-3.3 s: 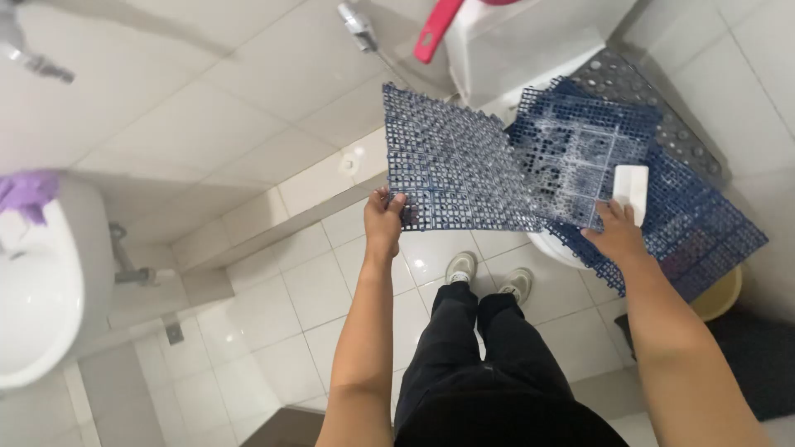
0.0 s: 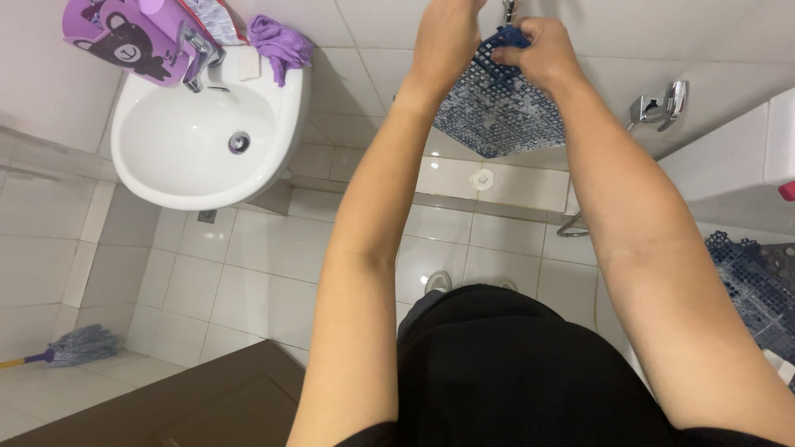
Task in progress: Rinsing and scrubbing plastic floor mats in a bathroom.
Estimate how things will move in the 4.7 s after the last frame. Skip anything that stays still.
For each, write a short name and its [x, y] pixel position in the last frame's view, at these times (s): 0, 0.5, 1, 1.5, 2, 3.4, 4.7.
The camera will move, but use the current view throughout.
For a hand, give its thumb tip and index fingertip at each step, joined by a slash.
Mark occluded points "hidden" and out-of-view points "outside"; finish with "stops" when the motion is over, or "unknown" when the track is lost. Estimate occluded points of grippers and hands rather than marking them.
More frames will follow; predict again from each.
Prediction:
blue plastic grid floor mat: [497, 99] [501, 103] [525, 104] [528, 103] [490, 106] [525, 115] [548, 113]
left hand: [476, 11]/outside [461, 64]/[455, 48] [509, 64]/[508, 47] [521, 52]/[529, 31] [492, 73]/[500, 58] [502, 85]/[509, 71] [523, 68]/[540, 55]
right hand: [494, 59]/[502, 46] [503, 69]/[509, 46] [521, 65]/[526, 53] [551, 55]/[556, 31] [554, 64]/[557, 44] [525, 93]/[535, 74] [571, 101]/[579, 86]

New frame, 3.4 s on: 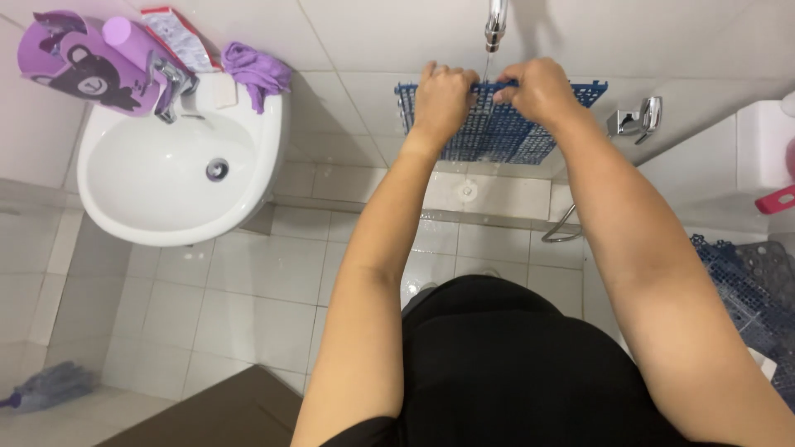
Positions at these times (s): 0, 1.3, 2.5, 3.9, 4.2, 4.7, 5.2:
blue plastic grid floor mat: [494, 122] [517, 118] [502, 126] [505, 122] [507, 123] [495, 130] [494, 123]
left hand: [470, 93]/[475, 80] [488, 76]/[504, 63] [476, 87]/[476, 69] [485, 103]/[487, 71] [494, 107]/[497, 87] [483, 102]/[492, 77] [489, 99]/[493, 87]
right hand: [493, 100]/[501, 81] [538, 105]/[544, 91] [511, 107]/[517, 91] [536, 93]/[537, 83] [546, 92]/[566, 62] [521, 100]/[525, 90] [499, 108]/[499, 85]

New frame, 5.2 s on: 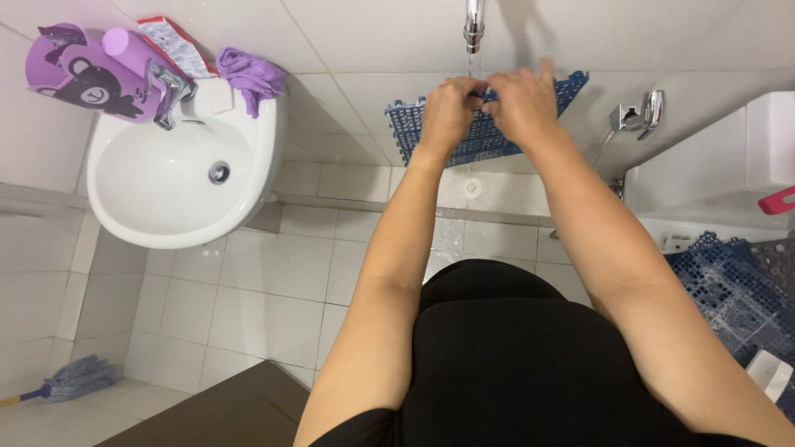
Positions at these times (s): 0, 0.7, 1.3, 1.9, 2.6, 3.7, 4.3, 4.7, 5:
blue plastic grid floor mat: [484, 124] [499, 125] [514, 125] [530, 121] [509, 127] [533, 122] [504, 110] [490, 113] [479, 117]
left hand: [478, 101]/[482, 88] [439, 94]/[430, 68] [465, 99]/[457, 80] [490, 91]/[490, 71] [458, 100]/[461, 82] [466, 99]/[473, 74] [429, 97]/[432, 74] [416, 102]/[417, 78] [403, 105]/[403, 82]
right hand: [489, 109]/[489, 86] [513, 103]/[520, 86] [530, 110]/[541, 90] [556, 113]/[568, 96] [528, 114]/[537, 98] [550, 105]/[558, 86] [512, 90]/[519, 72] [497, 91]/[502, 72] [482, 95]/[488, 78]

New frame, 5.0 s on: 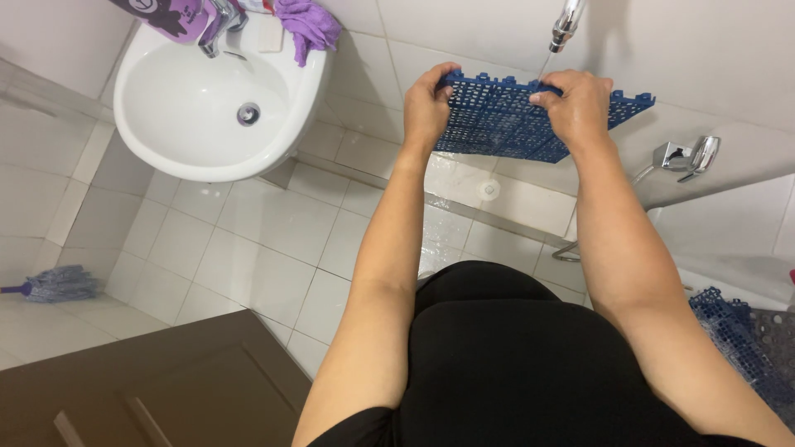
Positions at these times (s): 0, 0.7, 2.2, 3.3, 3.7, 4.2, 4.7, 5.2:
blue plastic grid floor mat: [523, 119] [500, 121] [457, 118] [495, 131] [516, 124] [521, 113] [519, 115] [497, 119]
left hand: [448, 89]/[456, 65] [467, 91]/[478, 66] [432, 91]/[436, 82] [494, 98]/[487, 86] [493, 74]/[494, 57] [463, 72]/[460, 54] [448, 75]/[444, 46] [475, 87]/[478, 83]
right hand: [531, 98]/[542, 82] [505, 94]/[505, 77] [530, 88]/[528, 70] [523, 102]/[524, 89] [511, 95]/[517, 67] [531, 87]/[534, 69] [517, 88]/[520, 68] [518, 90]/[515, 72]

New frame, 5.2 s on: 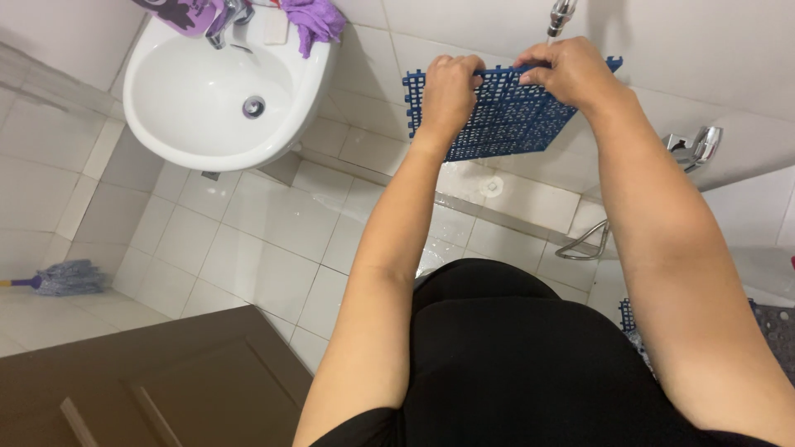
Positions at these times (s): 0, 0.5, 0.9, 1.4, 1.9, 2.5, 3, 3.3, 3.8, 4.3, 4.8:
blue plastic grid floor mat: [499, 109] [495, 112] [467, 110] [451, 112] [499, 114] [536, 116] [547, 131] [542, 136] [509, 120] [528, 117] [560, 130]
left hand: [478, 78]/[481, 74] [467, 78]/[469, 71] [439, 79]/[440, 73] [419, 81]/[422, 74] [486, 85]/[495, 69] [540, 78]/[550, 65] [538, 79]/[552, 63] [523, 78]/[529, 72] [483, 84]/[498, 51] [484, 92]/[496, 81] [530, 103]/[554, 90]
right hand: [520, 81]/[518, 63] [519, 80]/[521, 66] [501, 80]/[501, 63] [519, 76]/[526, 55] [536, 89]/[541, 78] [581, 101]/[596, 84] [562, 102]/[565, 87] [536, 101]/[534, 89] [504, 94]/[505, 62] [544, 94]/[553, 83] [570, 111]/[581, 103]

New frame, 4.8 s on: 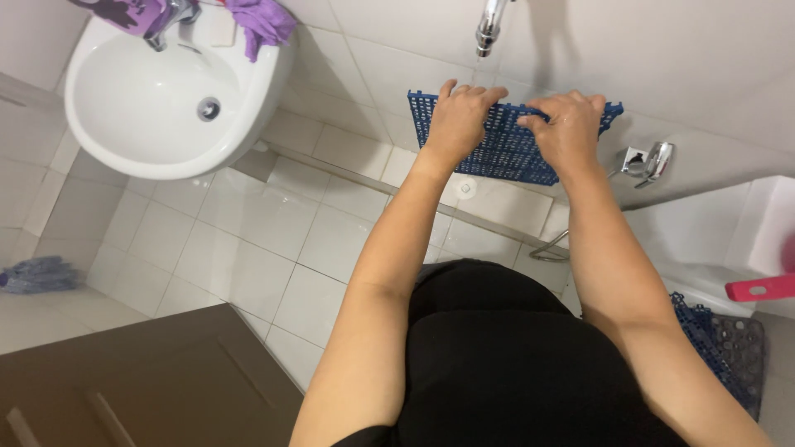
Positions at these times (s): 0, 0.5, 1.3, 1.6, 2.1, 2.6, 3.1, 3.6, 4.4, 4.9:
blue plastic grid floor mat: [509, 139] [507, 136] [446, 119] [436, 119] [445, 119] [434, 121] [449, 145] [469, 129] [470, 127] [484, 135]
left hand: [478, 112]/[502, 99] [460, 119]/[476, 107] [422, 99]/[419, 79] [413, 100]/[410, 81] [417, 100]/[414, 83] [415, 110]/[408, 94] [444, 146]/[449, 142] [449, 150]/[441, 156] [477, 86]/[479, 78] [523, 34]/[520, 58]
right hand: [518, 120]/[529, 112] [574, 109]/[586, 88] [453, 78]/[470, 73] [444, 71]/[459, 75] [452, 69]/[464, 77] [459, 75]/[464, 80] [481, 97]/[481, 99] [455, 120]/[466, 113] [502, 84]/[499, 66] [516, 99]/[513, 82]

